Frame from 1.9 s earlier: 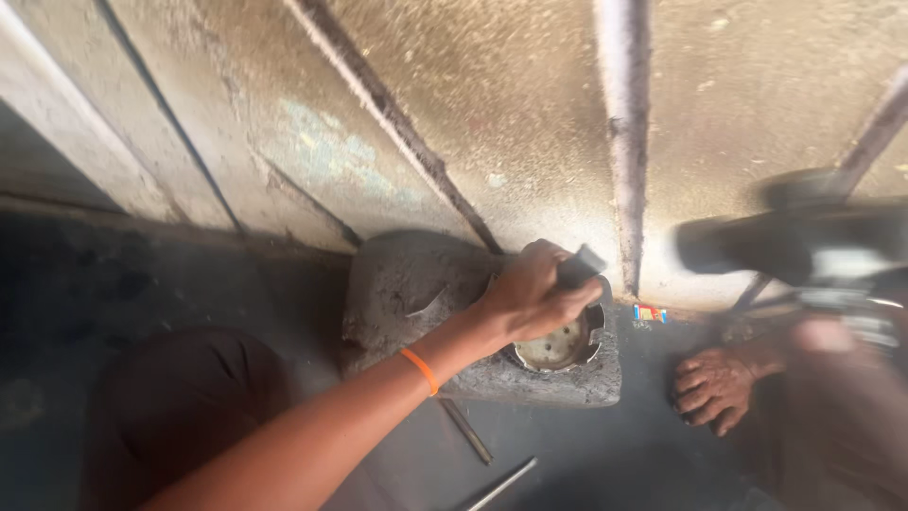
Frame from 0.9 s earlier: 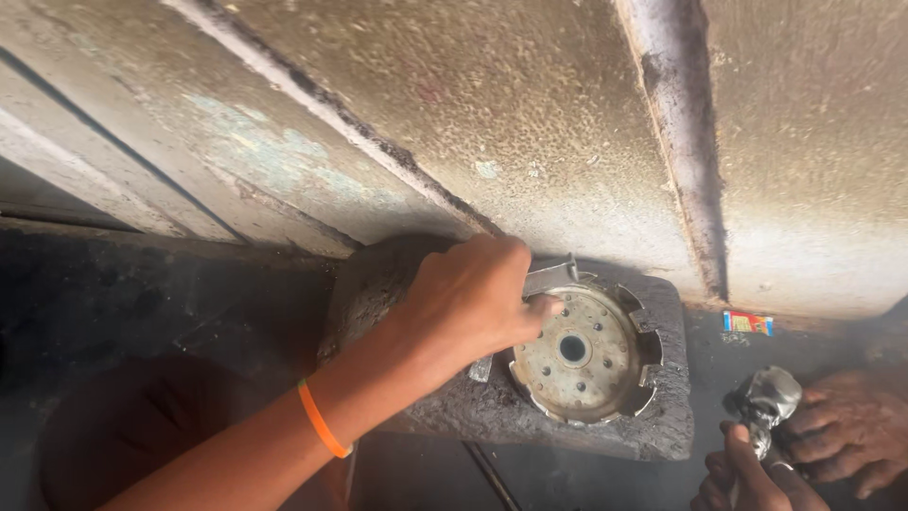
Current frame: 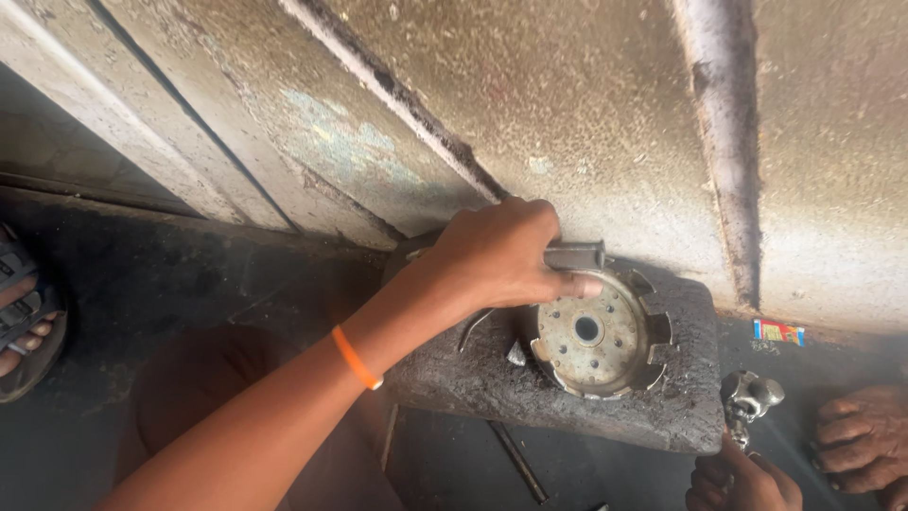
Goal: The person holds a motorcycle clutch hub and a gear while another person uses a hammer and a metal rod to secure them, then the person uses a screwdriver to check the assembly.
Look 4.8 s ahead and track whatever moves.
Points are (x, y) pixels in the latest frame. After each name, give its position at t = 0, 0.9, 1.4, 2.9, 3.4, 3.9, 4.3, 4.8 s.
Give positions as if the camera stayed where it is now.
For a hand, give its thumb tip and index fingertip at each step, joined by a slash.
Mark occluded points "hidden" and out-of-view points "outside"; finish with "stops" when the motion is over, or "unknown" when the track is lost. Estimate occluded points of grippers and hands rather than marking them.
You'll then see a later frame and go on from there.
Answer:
round metal clutch hub with gear: (596, 331) (607, 348) (607, 348) (607, 348) (607, 348) (777, 374) (811, 388) (785, 390)
dark steel chisel: (565, 257) (602, 251) (670, 312) (565, 200) (561, 201) (544, 245) (523, 299) (523, 299)
ball-peen hammer with metal handle: (743, 409) (719, 408) outside (753, 425) outside stops
left hand: (583, 296)/(528, 265) (650, 271)/(590, 297) (694, 345)/(687, 312) (615, 209)/(573, 248) (595, 227)/(545, 232) (580, 283)/(552, 278) (782, 442)/(748, 301) (737, 380)/(729, 357)
right hand: (721, 435)/(711, 439) (706, 431)/(691, 451) outside (739, 462)/(733, 464) (549, 407)/(643, 245) outside/(831, 311) outside/(813, 290) (854, 438)/(749, 309)

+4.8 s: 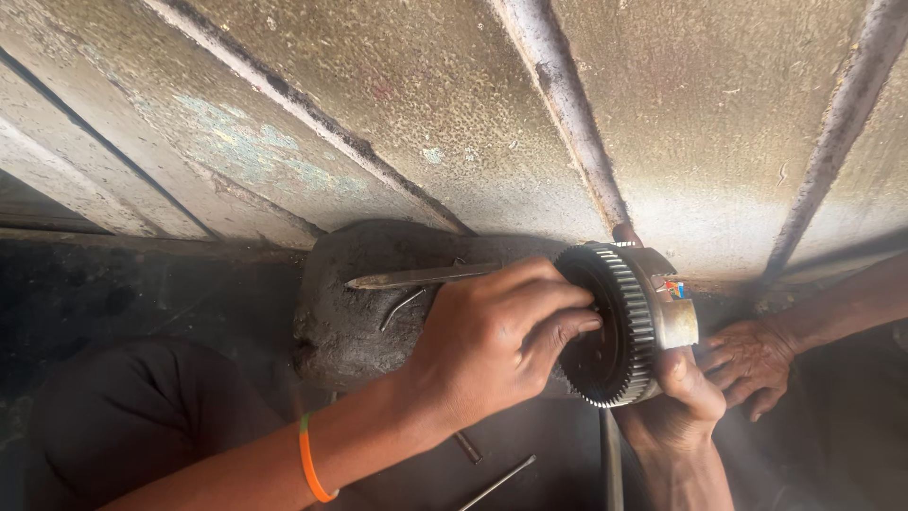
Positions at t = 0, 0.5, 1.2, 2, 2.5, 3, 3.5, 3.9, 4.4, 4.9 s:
round metal clutch hub with gear: (627, 324) (619, 322) (601, 309) (460, 163) (509, 256) (543, 303) (529, 299) (534, 312) stops
dark steel chisel: (428, 275) (428, 275) (428, 275) (598, 249) (694, 234) (649, 375) (651, 368) (622, 354) (652, 407) hidden
long screwdriver with green handle: (492, 487) (492, 487) (492, 487) (492, 487) (492, 487) (492, 487) (492, 487) (492, 487) outside (590, 405)
left hand: (592, 320)/(585, 303) (584, 327)/(567, 300) (617, 410)/(578, 224) (474, 266)/(437, 57) (495, 336)/(501, 166) (527, 368)/(560, 221) (524, 369)/(537, 223) (563, 376)/(555, 246) outside/(479, 493) (575, 361)/(542, 326)
right hand: (680, 356)/(623, 271) (665, 341)/(614, 281) (665, 318)/(615, 273) (504, 295)/(511, 271) (716, 284)/(696, 315) (653, 420)/(640, 387) (677, 356)/(729, 369) (660, 361)/(652, 390) (654, 423)/(666, 439) (613, 467)/(579, 434)

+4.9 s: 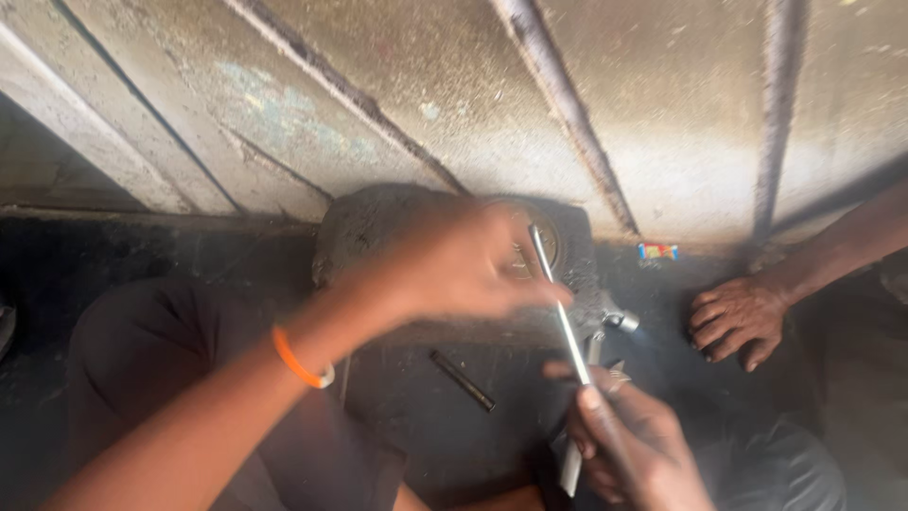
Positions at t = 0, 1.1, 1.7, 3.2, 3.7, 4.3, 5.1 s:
long screwdriver with green handle: (575, 352) (547, 378) (584, 360) (585, 349) (623, 352) (604, 304) (632, 310)
left hand: (549, 296)/(526, 277) (508, 318)/(524, 194) (515, 314)/(525, 197) (517, 325)/(534, 213) (529, 314)/(497, 189) (546, 296)/(519, 185) (533, 310)/(532, 188)
right hand: (598, 409)/(570, 388) (558, 435)/(579, 375) (598, 436)/(609, 373) (584, 388)/(587, 347) (624, 395)/(634, 353) (627, 356)/(626, 315) (636, 342)/(640, 311)

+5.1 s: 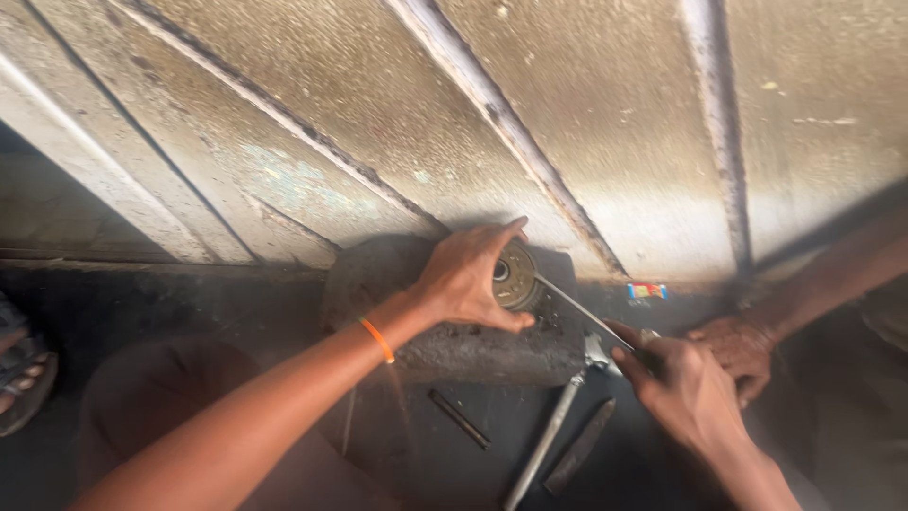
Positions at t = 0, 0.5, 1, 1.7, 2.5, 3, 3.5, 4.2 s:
long screwdriver with green handle: (603, 325) (585, 332) (594, 318) (595, 308) (586, 330) (578, 346) stops
left hand: (523, 328)/(520, 221) (514, 319)/(524, 220) (514, 322)/(525, 225) (514, 319)/(527, 228) (509, 320)/(515, 249) (511, 327)/(514, 255) (513, 318)/(517, 250) (515, 315)/(517, 244)
right hand: (616, 356)/(620, 329) (587, 361)/(588, 336) (604, 346)/(612, 324) (601, 328)/(595, 303) (600, 356)/(594, 325) (587, 382)/(590, 351) (587, 377)/(598, 361) (594, 384)/(603, 363)

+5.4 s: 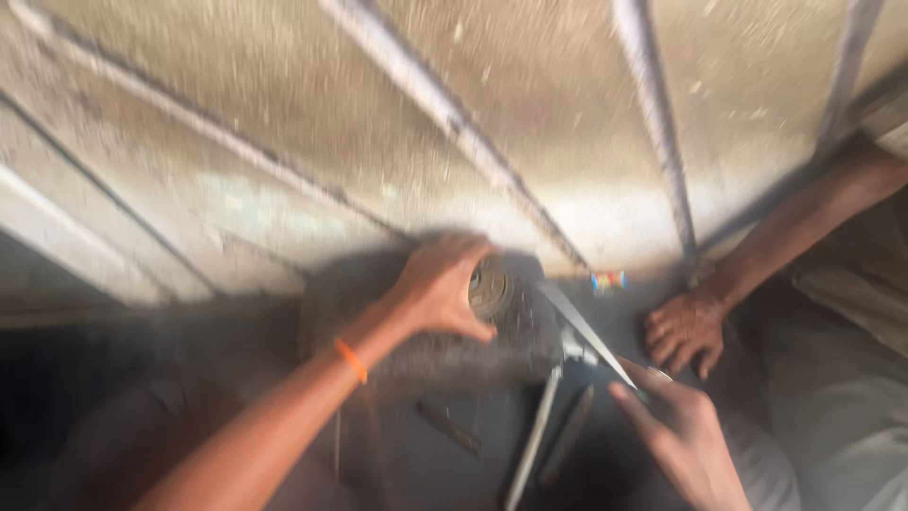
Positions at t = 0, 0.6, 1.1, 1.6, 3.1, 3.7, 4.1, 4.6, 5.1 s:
round metal clutch hub with gear: (487, 288) (469, 253) (467, 249) (466, 256) (491, 275) (490, 280) (492, 277) (488, 269) (489, 267)
long screwdriver with green handle: (603, 352) (551, 390) (553, 390) (556, 384) (564, 360) (543, 375) (532, 363) (529, 362) (513, 361)
left hand: (490, 339)/(497, 257) (420, 196)/(495, 210) (416, 193)/(499, 207) (419, 203)/(490, 219) (511, 342)/(481, 229) (501, 330)/(474, 227) (504, 336)/(477, 221) (512, 332)/(459, 224) (504, 317)/(456, 227)
right hand: (618, 395)/(626, 372) (564, 423)/(569, 403) (572, 435)/(561, 404) (566, 421)/(572, 403) (577, 397)/(582, 366) (552, 402)/(561, 380) (537, 392)/(546, 364) (526, 404)/(539, 367) (512, 396)/(520, 366)

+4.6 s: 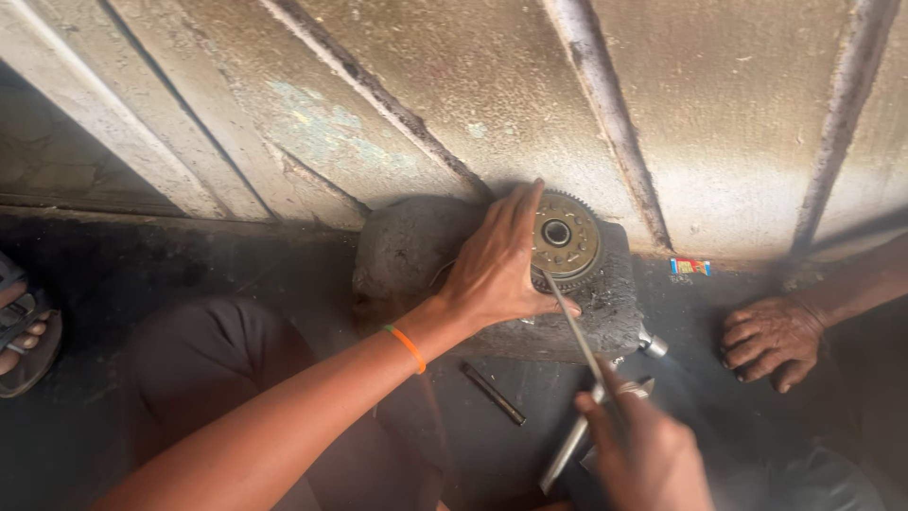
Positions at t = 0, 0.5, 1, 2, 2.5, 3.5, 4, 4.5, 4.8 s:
long screwdriver with green handle: (587, 355) (567, 350) (608, 369) (603, 354) (631, 330) (618, 357) (613, 350) (619, 363) (598, 355)
left hand: (576, 319)/(533, 182) (567, 300)/(527, 186) (584, 330)/(531, 187) (576, 302)/(543, 189) (576, 307)/(547, 197) (572, 307)/(556, 195) (574, 309)/(559, 191) (595, 324)/(521, 197) (595, 315)/(517, 195)
right hand: (578, 402)/(598, 363) (562, 390)/(575, 358) (602, 414)/(617, 383) (602, 382)/(615, 357) (639, 367)/(648, 337) (624, 406)/(629, 373) (619, 388)/(629, 360) (626, 402)/(633, 364) (599, 399)/(610, 367)

